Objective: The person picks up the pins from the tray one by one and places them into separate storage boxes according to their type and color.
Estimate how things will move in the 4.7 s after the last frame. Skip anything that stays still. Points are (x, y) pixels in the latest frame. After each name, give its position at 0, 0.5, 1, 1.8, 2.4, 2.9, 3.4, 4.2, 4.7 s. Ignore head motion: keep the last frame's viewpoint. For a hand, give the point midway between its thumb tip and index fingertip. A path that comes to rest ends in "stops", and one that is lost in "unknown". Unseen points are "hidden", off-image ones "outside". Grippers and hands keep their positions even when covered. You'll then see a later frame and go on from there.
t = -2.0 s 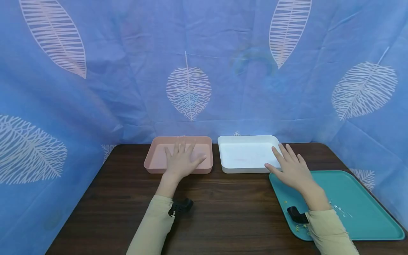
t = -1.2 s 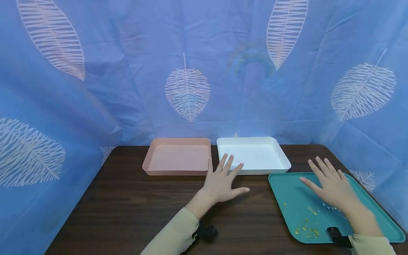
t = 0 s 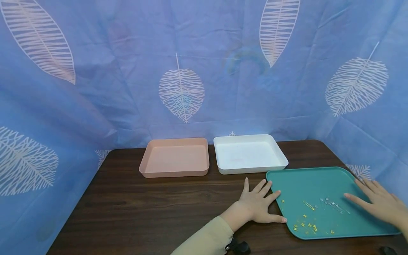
teal plastic tray: (332, 201) (330, 201) (322, 203) (289, 205) (260, 208) (241, 208) (227, 207) (218, 208) (218, 208)
left hand: (289, 205) (287, 206) (280, 206) unknown
right hand: (358, 186) (360, 195) (354, 197) (327, 206) (303, 216) (288, 222) (275, 222) (265, 219) (256, 208)

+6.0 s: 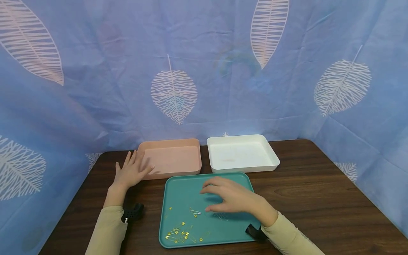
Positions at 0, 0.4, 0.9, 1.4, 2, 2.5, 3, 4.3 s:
silver safety pin: (196, 212) (196, 212) (196, 212) (197, 212) (200, 210) (200, 207) (197, 197) (185, 163)
right hand: (208, 202) (203, 202) (201, 209) (203, 215) (210, 209) (211, 206) (205, 195) (192, 159)

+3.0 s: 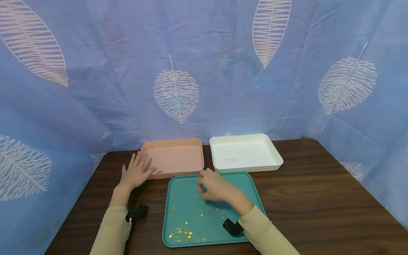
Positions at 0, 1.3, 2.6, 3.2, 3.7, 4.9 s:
silver safety pin: (200, 197) (187, 163) (178, 153) (179, 156) stops
right hand: (207, 195) (195, 159) (185, 148) (188, 151) (196, 157) (222, 185)

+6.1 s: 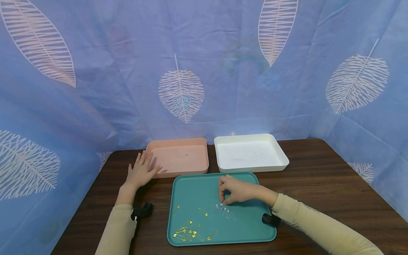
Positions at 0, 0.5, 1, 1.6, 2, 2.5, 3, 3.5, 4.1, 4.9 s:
silver safety pin: (220, 205) (220, 204) (218, 198) (209, 183) (200, 169) (194, 159) (189, 155) (188, 153) (192, 154) (194, 154)
right hand: (228, 204) (230, 203) (226, 196) (216, 181) (209, 170) (203, 159) (199, 154) (198, 151) (199, 151) (201, 150)

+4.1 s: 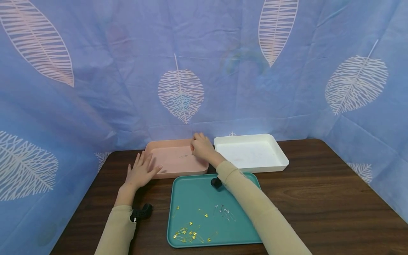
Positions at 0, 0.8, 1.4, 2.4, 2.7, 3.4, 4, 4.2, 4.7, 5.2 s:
silver safety pin: hidden hidden hidden hidden hidden (223, 206) (222, 206) (222, 206) (221, 203) (218, 198)
right hand: (199, 152) (201, 151) (210, 157) (220, 178) (224, 189) (227, 204) (228, 208) (229, 208) (228, 203) (226, 196)

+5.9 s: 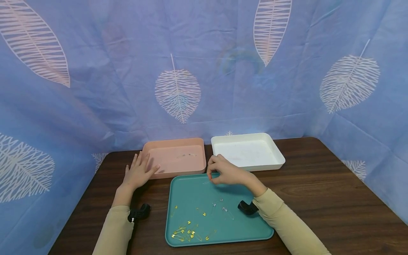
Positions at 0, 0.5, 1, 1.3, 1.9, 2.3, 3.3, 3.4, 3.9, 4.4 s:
silver safety pin: (207, 182) (198, 171) (191, 164) (189, 162) stops
right hand: (216, 181) (206, 171) (197, 162) (196, 159) (195, 158) (195, 156) (208, 156) (209, 156) (222, 161) (229, 169)

